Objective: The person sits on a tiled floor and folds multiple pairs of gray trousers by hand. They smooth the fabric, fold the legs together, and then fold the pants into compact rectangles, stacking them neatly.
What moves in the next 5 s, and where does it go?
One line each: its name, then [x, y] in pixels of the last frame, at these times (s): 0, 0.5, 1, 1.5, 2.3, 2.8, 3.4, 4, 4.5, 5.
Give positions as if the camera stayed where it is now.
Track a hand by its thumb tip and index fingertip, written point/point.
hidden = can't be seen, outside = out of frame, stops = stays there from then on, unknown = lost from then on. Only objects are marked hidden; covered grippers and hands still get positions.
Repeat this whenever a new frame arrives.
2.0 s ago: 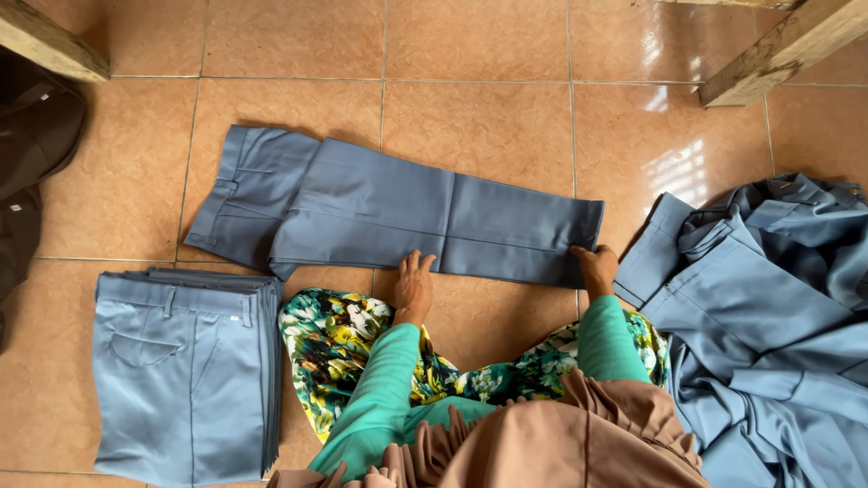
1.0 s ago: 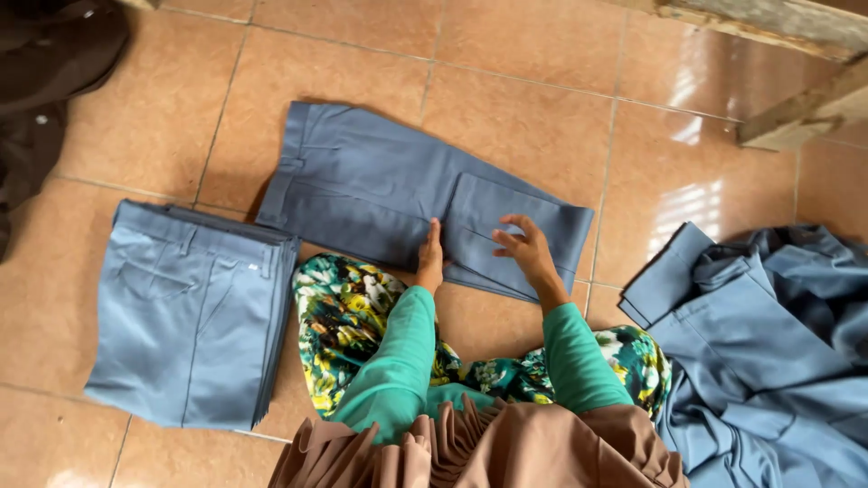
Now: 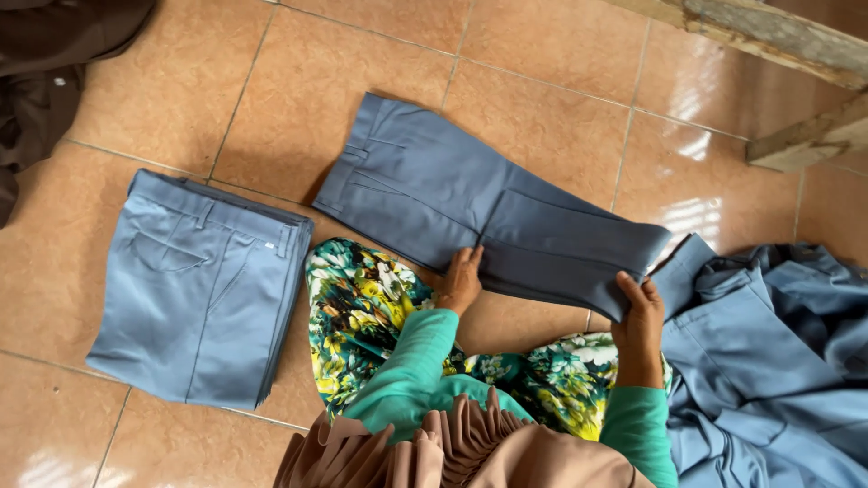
gray-blue trousers: [475, 214] [496, 230] [496, 231] [504, 226] [487, 238] [498, 223] [512, 230] [513, 248] stops
left hand: [473, 275]/[480, 248] [540, 323]/[527, 317] [507, 320]/[504, 321] [433, 217]/[422, 222] [450, 261]/[443, 258] [533, 242]/[533, 253] [469, 248]/[449, 242] [474, 271]/[477, 271] [485, 204]/[480, 211] [479, 212]/[464, 205]
right hand: [618, 268]/[628, 278] [552, 219]/[562, 224] [490, 277]/[491, 252] [480, 305]/[492, 267] [514, 324]/[514, 280] [512, 283]/[506, 286] [539, 278]/[528, 284] [549, 297]/[556, 297] [547, 297]/[551, 297] [545, 296]/[549, 296]

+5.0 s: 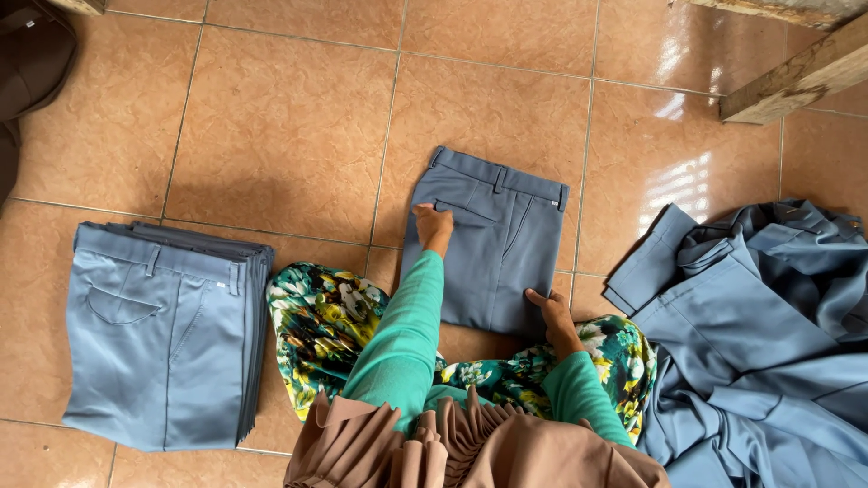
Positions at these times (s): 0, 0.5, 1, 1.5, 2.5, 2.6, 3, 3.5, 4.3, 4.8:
gray-blue trousers: [488, 244] [485, 245] [471, 243] [472, 273] [153, 287] [149, 322] [173, 331] [180, 336] [155, 328] [155, 328]
left hand: [447, 211]/[431, 206] [472, 240]/[464, 219] [474, 298]/[469, 307] [469, 322]/[451, 319] [128, 403]/[102, 392] [130, 429]/[99, 426] [169, 430]/[143, 433] [194, 435]/[161, 451] [191, 311]/[152, 301] [221, 277]/[187, 263]
right hand: [526, 290]/[531, 288] [526, 292]/[530, 290] [499, 298]/[503, 301] [531, 248]/[534, 253] [200, 203]/[229, 178] [206, 256]/[227, 233] [221, 296]/[243, 261] [224, 307]/[242, 268] [200, 306]/[170, 282] [233, 269]/[214, 238]

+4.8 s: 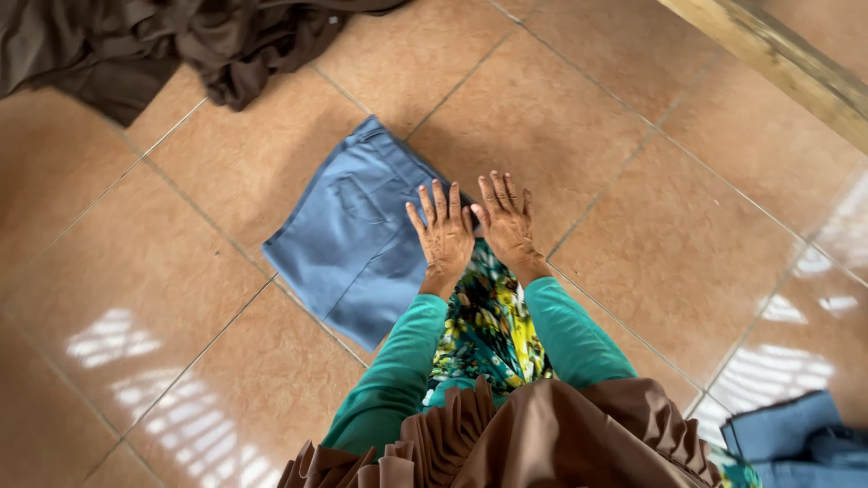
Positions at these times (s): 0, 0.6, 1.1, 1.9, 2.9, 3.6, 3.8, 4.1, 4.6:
left hand: [466, 209]/[454, 184] [563, 235]/[559, 211] [700, 330]/[704, 308] outside outside [737, 378]/[766, 364] [742, 365]/[772, 357] [667, 361]/[674, 317] [697, 344]/[699, 344]
right hand: [474, 207]/[482, 177] [572, 242]/[593, 220] [718, 340]/[744, 335] outside outside outside outside [831, 415]/[851, 418] outside

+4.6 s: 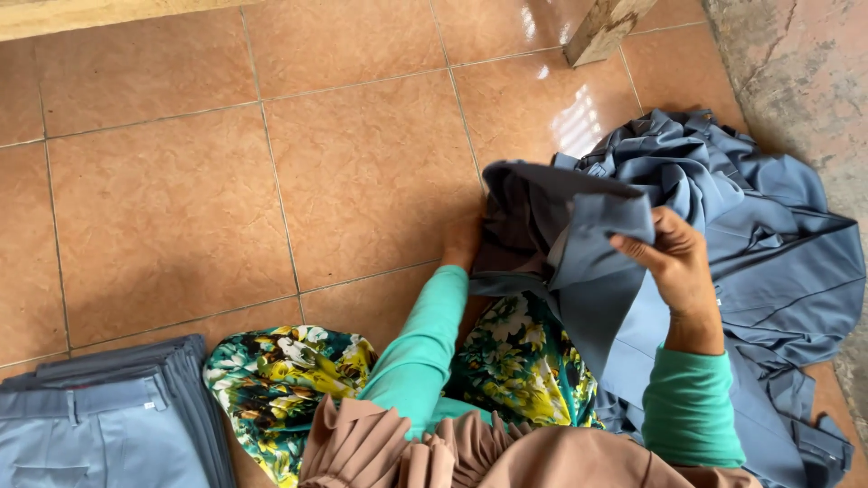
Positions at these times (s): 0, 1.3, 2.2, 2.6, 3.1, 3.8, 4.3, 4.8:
gray-blue trousers: [631, 298] [564, 296] [533, 285] [447, 259] [408, 250] [341, 239] [285, 256] [285, 248]
left hand: [474, 219]/[477, 215] [382, 242]/[370, 226] [336, 247]/[325, 258] [243, 253]/[236, 273] [304, 273]/[313, 301] [273, 256]/[246, 261] [244, 290]/[232, 305] [265, 278]/[271, 301]
right hand: [609, 243]/[627, 236] [408, 259]/[403, 245] [444, 303]/[423, 273] [416, 301]/[389, 271] [414, 286]/[396, 266] [432, 284]/[409, 259] [444, 274]/[423, 256] [484, 263]/[478, 256]

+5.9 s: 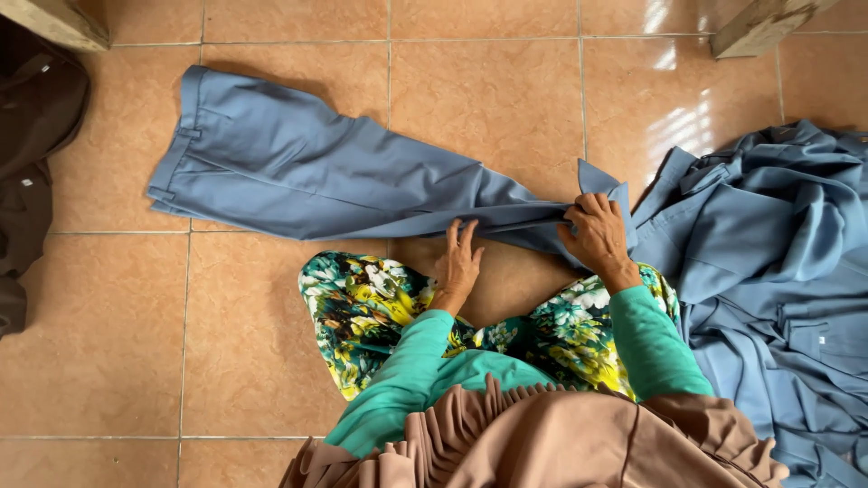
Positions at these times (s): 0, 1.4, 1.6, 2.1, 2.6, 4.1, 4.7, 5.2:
gray-blue trousers: [387, 183] [392, 177] [396, 175] [402, 171] [384, 181] [382, 175] [384, 188] [385, 188]
left hand: [479, 247]/[475, 224] [455, 225]/[447, 221] [439, 236]/[431, 236] [452, 226]/[449, 224] [402, 203]/[400, 185] [449, 205]/[473, 216] [399, 226]/[400, 241] [397, 231]/[381, 244]
right hand: [560, 225]/[571, 221] [616, 211]/[615, 196] [636, 191]/[629, 181] [655, 174]/[648, 168] [627, 178]/[630, 171] [569, 151]/[563, 131] [576, 228]/[582, 228] [571, 229]/[593, 230]

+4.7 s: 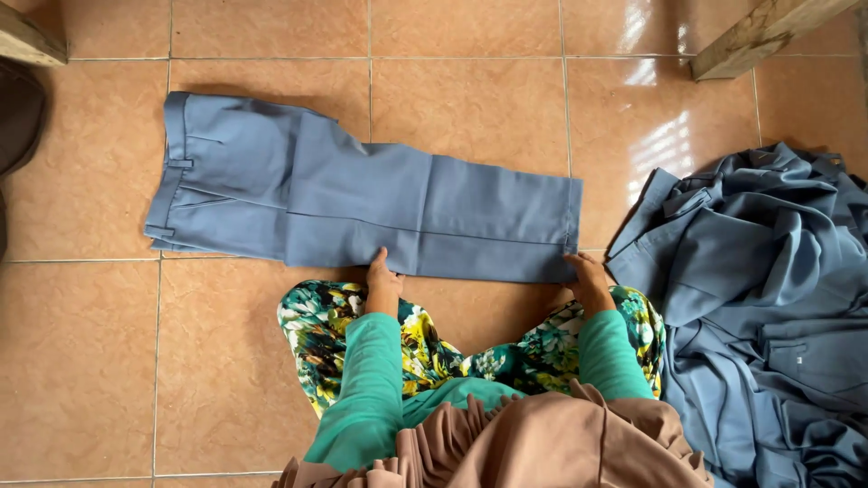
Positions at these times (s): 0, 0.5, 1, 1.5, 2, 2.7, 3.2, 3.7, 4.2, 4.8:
gray-blue trousers: [366, 206] [367, 206] [390, 208] [453, 221] [390, 210] [394, 209] [498, 209] [459, 214] [448, 213] [441, 212]
left hand: [382, 244]/[383, 258] [380, 250]/[364, 262] [414, 239]/[406, 222] [551, 265]/[550, 247] [386, 208]/[394, 217] [398, 243]/[403, 226] [521, 261]/[516, 240] [377, 213]/[394, 223] [364, 241]/[357, 229] [511, 160]/[509, 166]
right hand: [561, 249]/[567, 248] [556, 248]/[577, 248] [603, 223]/[621, 202] [667, 212]/[676, 174] [461, 241]/[466, 213] [530, 255]/[542, 260] [594, 214]/[608, 218] [449, 241]/[449, 230] [531, 268]/[531, 258] [523, 293]/[526, 285]

